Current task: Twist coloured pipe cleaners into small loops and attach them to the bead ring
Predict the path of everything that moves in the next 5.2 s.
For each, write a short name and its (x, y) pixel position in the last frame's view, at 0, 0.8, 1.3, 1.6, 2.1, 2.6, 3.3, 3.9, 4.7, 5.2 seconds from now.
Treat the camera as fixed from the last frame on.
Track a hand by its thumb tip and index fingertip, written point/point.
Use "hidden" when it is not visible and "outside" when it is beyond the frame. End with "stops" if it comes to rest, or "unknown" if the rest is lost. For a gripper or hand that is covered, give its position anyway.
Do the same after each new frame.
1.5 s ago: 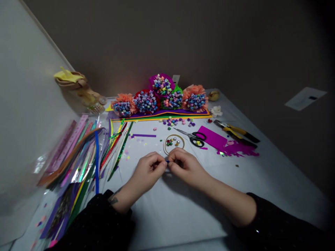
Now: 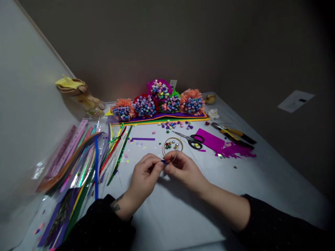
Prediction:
left hand: (161, 163)/(163, 169) (164, 164)/(164, 170) (164, 166)/(165, 170) (164, 166)/(164, 171) (167, 168)/(164, 166) (162, 163)/(163, 169) (160, 161)/(161, 167) (165, 165)/(165, 169) (162, 164)/(163, 170) (162, 164)/(163, 171)
right hand: (164, 167)/(165, 159) (167, 163)/(168, 163) (167, 162)/(171, 163) (169, 164)/(169, 167) (168, 161)/(170, 166) (169, 167)/(166, 164) (170, 165)/(167, 163) (172, 164)/(173, 167) (166, 167)/(168, 169) (168, 166)/(168, 171)

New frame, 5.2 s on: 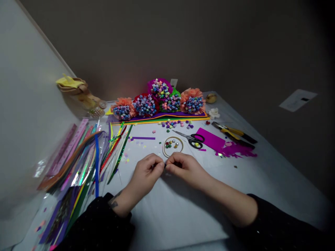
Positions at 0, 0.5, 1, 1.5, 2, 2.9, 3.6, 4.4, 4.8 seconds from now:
shiny blue paper strip: (165, 165) (167, 163) (166, 162) (166, 162) (166, 168) (165, 163) (165, 164) (167, 166) (169, 173)

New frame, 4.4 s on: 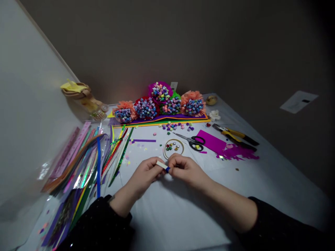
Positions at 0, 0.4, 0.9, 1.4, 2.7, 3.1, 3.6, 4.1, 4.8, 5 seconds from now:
shiny blue paper strip: (167, 169) (169, 176) (167, 166) (166, 168) (167, 166) (167, 167) (166, 165) stops
left hand: (166, 166)/(164, 172) (168, 170)/(165, 177) (164, 166)/(166, 168) (162, 168)/(169, 165) (166, 168)/(166, 169) (165, 169)/(169, 172) (164, 165)/(165, 169) (164, 166)/(165, 171) (162, 163)/(163, 169) (162, 163)/(163, 169)
right hand: (170, 171)/(172, 173) (171, 175)/(173, 177) (168, 168)/(170, 172) (165, 170)/(170, 173) (171, 168)/(170, 170) (171, 168)/(172, 171) (169, 170)/(171, 174) (170, 166)/(171, 171) (197, 148)/(199, 145) (197, 146)/(196, 144)

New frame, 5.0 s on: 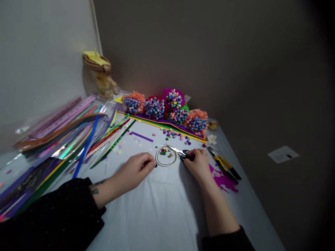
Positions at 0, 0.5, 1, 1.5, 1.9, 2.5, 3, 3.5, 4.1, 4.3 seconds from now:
shiny blue paper strip: (156, 165) (155, 164) (154, 159) (151, 155) (150, 154) (148, 152) (146, 150) (147, 150) (147, 150) (147, 155)
black-handled scissors: (183, 154) (184, 151) (203, 145) (203, 144) (177, 166) (189, 156) (158, 174) (158, 172) (167, 164) (165, 165)
thin ring of white tape: (166, 156) (166, 156) (176, 148) (180, 144) (156, 182) (136, 148) (130, 149) stops
left hand: (154, 163)/(152, 168) (154, 161)/(152, 167) (152, 158)/(151, 162) (150, 155)/(150, 160) (157, 179)/(164, 184) (139, 143)/(139, 146) (146, 149)/(145, 154) (149, 150)/(146, 156) (146, 149)/(145, 155) (145, 153)/(145, 158)
right hand: (188, 159)/(188, 157) (189, 156)/(189, 151) (198, 148)/(200, 147) (195, 149)/(198, 146) (172, 183)/(169, 174) (178, 164)/(180, 164) (152, 183)/(163, 183) (150, 183)/(163, 185) (160, 170)/(167, 174) (163, 171)/(168, 173)

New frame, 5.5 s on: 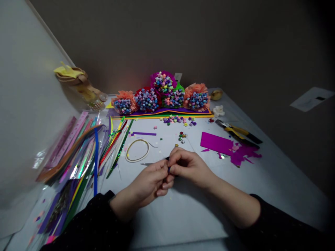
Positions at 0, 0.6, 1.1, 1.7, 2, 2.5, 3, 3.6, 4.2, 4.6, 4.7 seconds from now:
shiny blue paper strip: (169, 169) (169, 163) stops
left hand: (173, 169)/(171, 172) (167, 164)/(167, 170) (166, 164)/(166, 168) (163, 164)/(163, 171) (164, 165)/(164, 171) (165, 165)/(165, 171) (164, 163)/(164, 169) (165, 166)/(170, 162) (165, 167)/(171, 164) (162, 162)/(165, 165) (163, 164)/(166, 166)
right hand: (169, 169)/(170, 168) (170, 162)/(171, 161) (173, 164)/(171, 166) stops

